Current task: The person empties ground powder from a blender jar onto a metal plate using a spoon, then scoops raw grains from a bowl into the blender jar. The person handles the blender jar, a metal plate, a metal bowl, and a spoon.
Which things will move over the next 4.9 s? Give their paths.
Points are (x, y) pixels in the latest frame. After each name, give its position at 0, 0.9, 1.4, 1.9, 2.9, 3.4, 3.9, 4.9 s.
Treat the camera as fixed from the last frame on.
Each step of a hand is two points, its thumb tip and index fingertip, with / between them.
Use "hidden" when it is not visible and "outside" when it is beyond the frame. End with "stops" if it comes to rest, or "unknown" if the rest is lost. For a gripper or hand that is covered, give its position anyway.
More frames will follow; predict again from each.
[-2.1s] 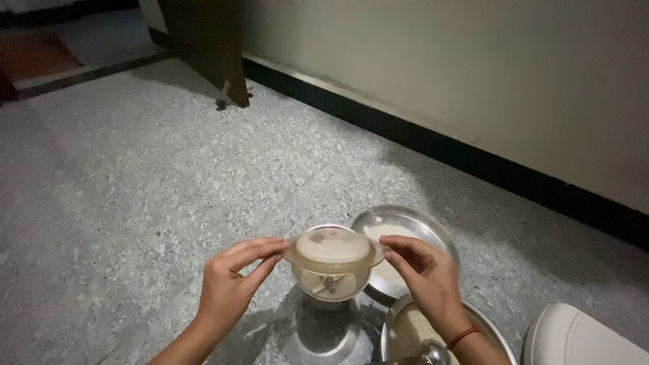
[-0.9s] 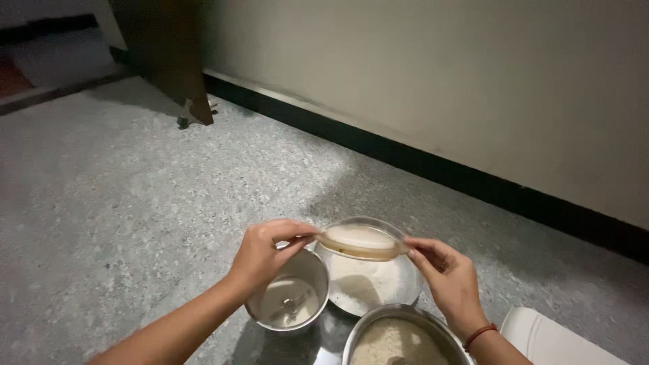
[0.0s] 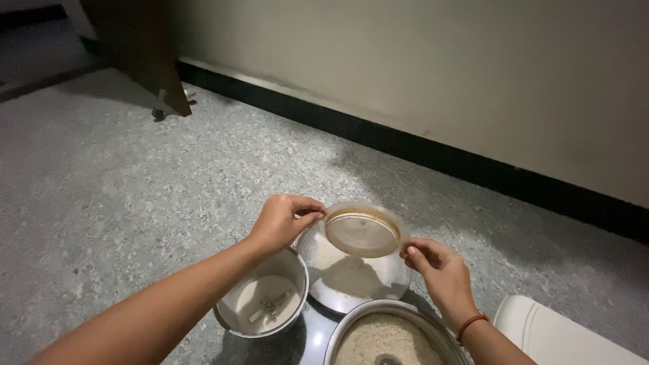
translucent round plastic lid: (363, 230) (370, 228) (367, 223) (361, 223) (372, 208) (366, 211) (369, 212) (495, 252)
left hand: (320, 217)/(325, 209) (325, 219)/(331, 211) (314, 217)/(325, 206) (323, 216)/(334, 201) (333, 223)/(354, 214) (327, 223)/(339, 205) (333, 226)/(340, 206) (418, 237)/(423, 236)
right hand: (411, 248)/(404, 243) (418, 232)/(414, 226) (407, 224)/(402, 214) (385, 227)/(376, 214) (376, 235)/(369, 226) (390, 223)/(382, 213) (409, 217)/(407, 211) (596, 258)/(581, 246)

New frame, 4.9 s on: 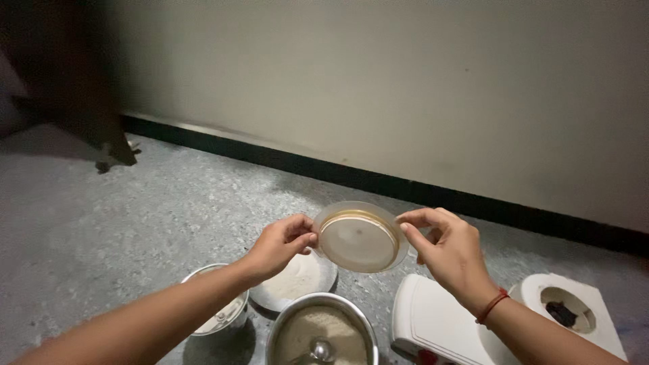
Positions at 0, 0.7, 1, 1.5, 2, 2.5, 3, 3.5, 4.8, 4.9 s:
translucent round plastic lid: (358, 237) (423, 294) (443, 327) outside outside outside outside outside outside outside
left hand: (312, 237)/(317, 236) (371, 278)/(372, 280) (390, 305)/(390, 310) (421, 342)/(419, 343) outside outside outside outside outside outside
right hand: (404, 228)/(399, 222) (473, 289)/(466, 283) (489, 317)/(485, 315) (522, 357)/(513, 353) outside outside outside outside outside outside

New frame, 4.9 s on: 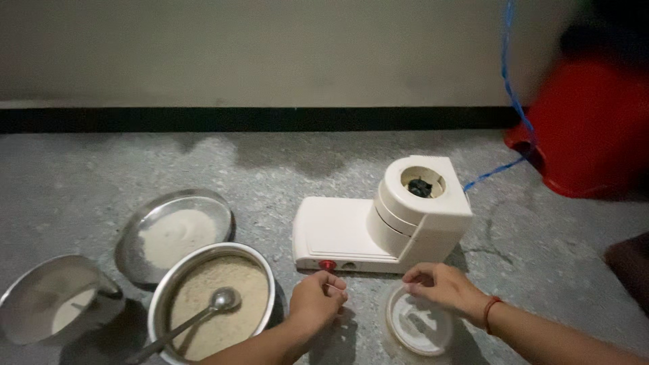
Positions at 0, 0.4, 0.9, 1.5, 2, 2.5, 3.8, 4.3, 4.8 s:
steel blender jar: (59, 302) (59, 302) (59, 302) (59, 302) (59, 302) (73, 303) (77, 308) (67, 304) (75, 278)
left hand: (344, 295)/(341, 289) (294, 291)/(294, 289) (210, 291)/(213, 291) (112, 260)/(119, 255) (71, 262)/(76, 256) (36, 274)/(33, 261) (19, 323)/(36, 326) outside/(17, 324) (1, 297)/(27, 293)
right hand: (411, 290)/(408, 285) (355, 292)/(353, 280) (301, 304)/(305, 283) (203, 306)/(217, 270) (135, 319)/(157, 261) (96, 332)/(121, 263) (73, 340)/(77, 271) (75, 347)/(66, 260) (48, 251)/(82, 242)

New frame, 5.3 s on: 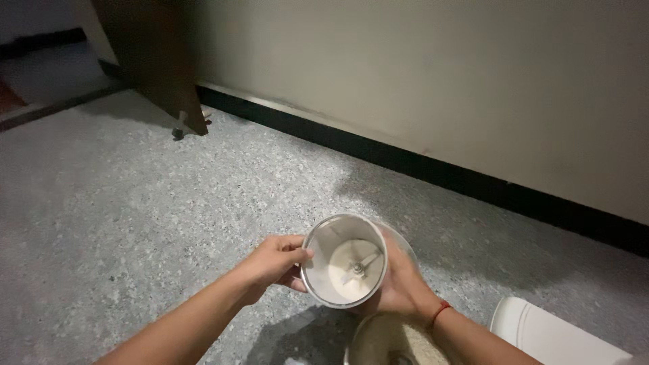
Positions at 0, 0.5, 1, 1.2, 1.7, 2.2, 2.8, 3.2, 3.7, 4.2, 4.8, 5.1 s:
steel blender jar: (345, 261) (377, 239) (397, 228) (401, 228) (405, 232) (390, 245) (390, 250) (393, 252) (390, 252) (386, 254) (369, 258) (357, 262)
round metal plate with powder: (400, 246) (400, 246) (400, 246) (354, 255) (342, 266) (315, 286) (306, 293) (297, 302) stops
steel spoon: (389, 364) (389, 364) (389, 364) (389, 364) (389, 364) (389, 364) (389, 364) (389, 364) (376, 351) (380, 344) (360, 336) (343, 325)
left hand: (311, 252)/(322, 255) (327, 244)/(333, 252) (327, 304)/(336, 295) (325, 304)/(335, 294) (311, 321)/(316, 318) (291, 346)/(298, 346) (309, 340)/(304, 338) outside/(339, 343) (356, 364)/(349, 336) (357, 363)/(366, 350) (309, 350)/(331, 338) (295, 341)/(313, 327)
right hand: (381, 230)/(358, 227) (377, 294)/(388, 215) (396, 283)/(415, 209) (402, 283)/(419, 210) (407, 280)/(426, 210) (397, 289)/(415, 213) (394, 291)/(410, 214) (397, 291)/(412, 216) (395, 293)/(412, 217) (392, 295)/(409, 215) (382, 297)/(392, 214) (376, 301)/(375, 215)

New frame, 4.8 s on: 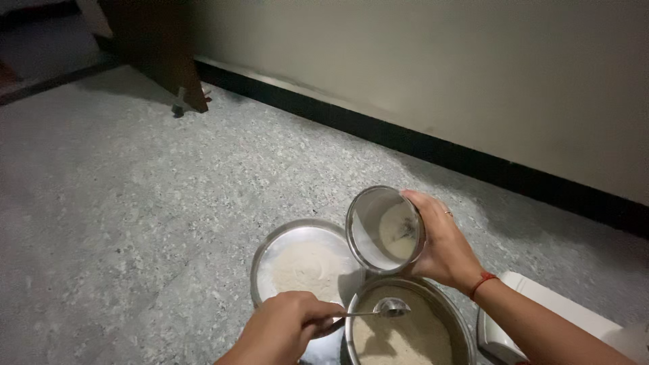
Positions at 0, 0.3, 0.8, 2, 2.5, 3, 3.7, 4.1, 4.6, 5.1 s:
steel blender jar: (386, 230) (377, 233) (353, 241) (328, 245) stops
steel spoon: (367, 313) (346, 304) (310, 236) (297, 235) (297, 242) (298, 246) (292, 250) (284, 256) (278, 261) (272, 265)
left hand: (316, 327)/(338, 316) (303, 318)/(320, 304) (284, 263)/(297, 244) (277, 265)/(297, 240) (282, 273)/(299, 251) (284, 272)/(299, 253) (279, 278)/(295, 258) (270, 282)/(288, 261) (264, 289)/(282, 267) (258, 293)/(276, 272)
right hand: (389, 276)/(401, 193) (383, 280)/(383, 194) (364, 282)/(358, 199) (343, 277)/(327, 207) (341, 270)/(327, 207) (341, 269)/(324, 210) (337, 270)/(321, 208) (344, 266)/(324, 208) (343, 267)/(323, 211) (341, 276)/(321, 212)

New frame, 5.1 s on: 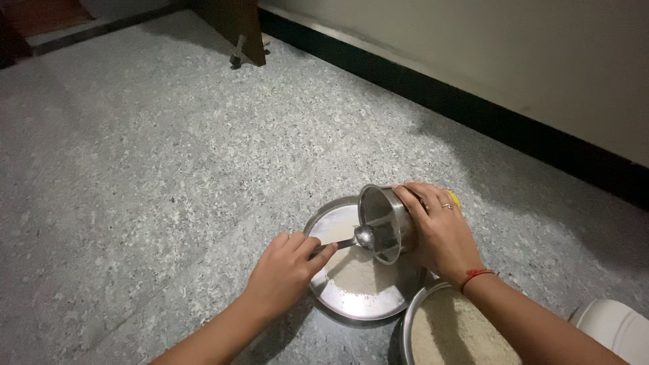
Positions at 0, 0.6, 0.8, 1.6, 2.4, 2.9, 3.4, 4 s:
steel spoon: (348, 242) (338, 245) (335, 248) (364, 221) (365, 224) (369, 232) stops
left hand: (313, 262)/(334, 244) (299, 270)/(320, 249) (294, 271)/(317, 250) (326, 242)/(347, 225) (327, 245)/(346, 225) (333, 251)/(351, 233) stops
right hand: (401, 258)/(390, 187) (403, 250)/(400, 187) (405, 250)/(404, 186) (401, 270)/(410, 186) (388, 267)/(402, 188) (392, 266)/(400, 189) (393, 255)/(394, 187) (399, 255)/(395, 187)

